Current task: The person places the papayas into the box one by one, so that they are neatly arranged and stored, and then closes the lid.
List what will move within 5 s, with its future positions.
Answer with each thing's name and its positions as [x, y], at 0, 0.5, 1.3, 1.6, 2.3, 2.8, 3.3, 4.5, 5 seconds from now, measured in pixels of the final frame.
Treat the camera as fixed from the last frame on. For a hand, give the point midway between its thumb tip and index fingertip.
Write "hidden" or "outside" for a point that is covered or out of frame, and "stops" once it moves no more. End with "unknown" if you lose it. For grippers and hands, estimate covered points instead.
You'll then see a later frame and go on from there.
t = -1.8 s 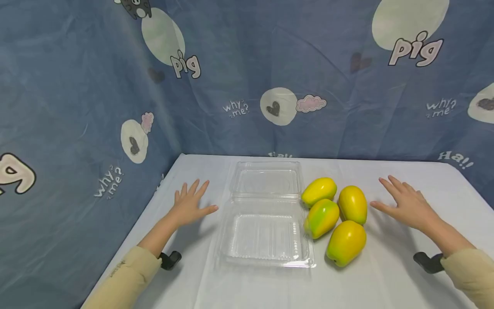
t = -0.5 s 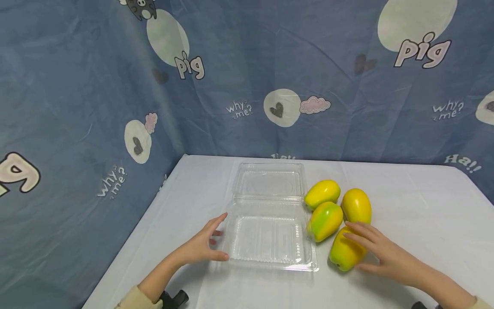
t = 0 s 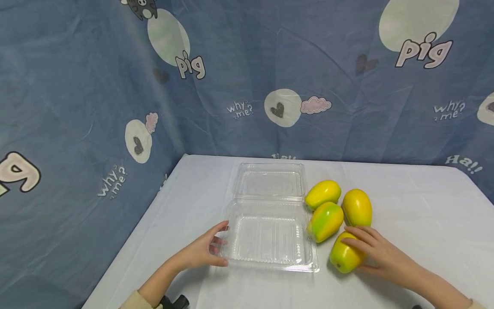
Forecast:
yellow-green papaya: [349, 251] [351, 254] [338, 224] [326, 215] [297, 201] [277, 196] [263, 198] [249, 213] [247, 216]
right hand: [339, 252] [341, 253] [330, 222] [319, 212] [289, 197] [270, 192] [255, 194] [241, 208] [239, 213]

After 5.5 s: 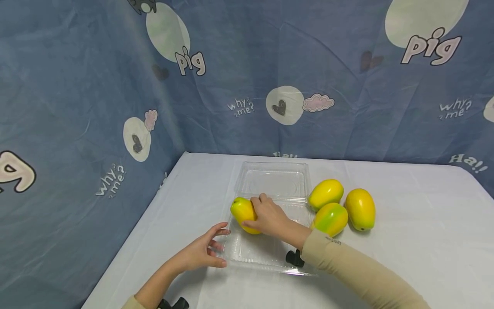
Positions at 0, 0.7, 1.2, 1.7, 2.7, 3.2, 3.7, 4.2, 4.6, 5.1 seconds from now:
yellow papaya with green stripe: [330, 221] [330, 221] [330, 221] [330, 221] [330, 221] [329, 223] [332, 225] [335, 217] [332, 215] [317, 219]
right hand: [240, 213] [242, 213] [246, 216] [263, 194] [313, 211] [319, 225] [320, 226] [324, 218] [320, 214] [306, 216]

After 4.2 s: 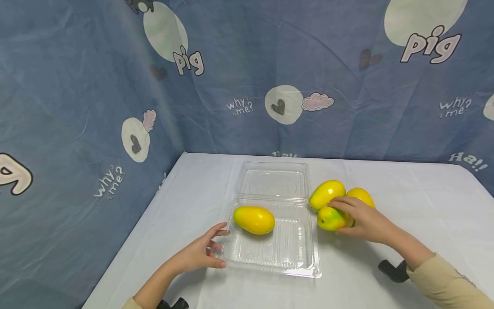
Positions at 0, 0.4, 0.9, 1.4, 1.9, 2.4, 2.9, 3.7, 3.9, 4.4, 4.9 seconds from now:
yellow papaya with green stripe: [335, 218] [332, 215] [317, 220] [290, 229] [268, 237] [256, 241] [250, 244] stops
right hand: [324, 218] [320, 214] [305, 216] [278, 223] [257, 231] [247, 239] [239, 243] [240, 244] [244, 243] [256, 233] [278, 214]

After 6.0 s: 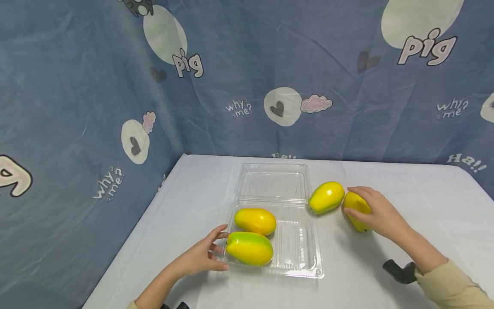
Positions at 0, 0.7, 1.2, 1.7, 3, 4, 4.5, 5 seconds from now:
yellow-green papaya: [357, 211] [358, 211] [360, 204] [362, 197] [359, 194] [319, 201] [306, 204] [297, 209]
right hand: [338, 199] [346, 201] [356, 202] [356, 197] [350, 191] [311, 198] [299, 201] [290, 206]

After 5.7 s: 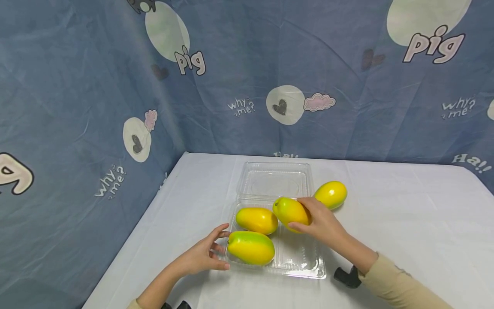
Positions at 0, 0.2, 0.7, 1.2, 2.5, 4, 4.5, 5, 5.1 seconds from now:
yellow-green papaya: [330, 196] [330, 196] [330, 196] [330, 196] [327, 199] [331, 191] [334, 188] stops
right hand: [284, 212] [282, 213] [281, 215] [282, 217] [312, 196] [324, 192] [326, 187] stops

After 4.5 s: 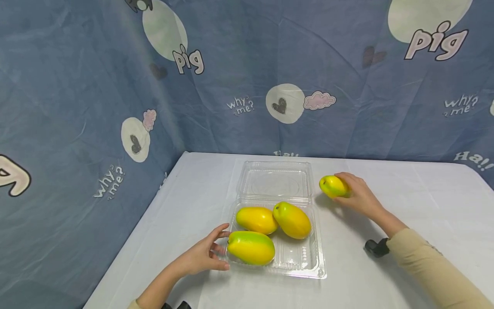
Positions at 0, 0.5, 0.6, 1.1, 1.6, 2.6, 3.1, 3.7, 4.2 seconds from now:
yellow-green papaya: [335, 187] [337, 185] [337, 186] [329, 196] [319, 211] [294, 236] [288, 245] [288, 248] [290, 250]
right hand: [326, 186] [327, 183] [326, 183] [319, 191] [309, 206] [283, 234] [277, 243] [277, 246] [292, 211]

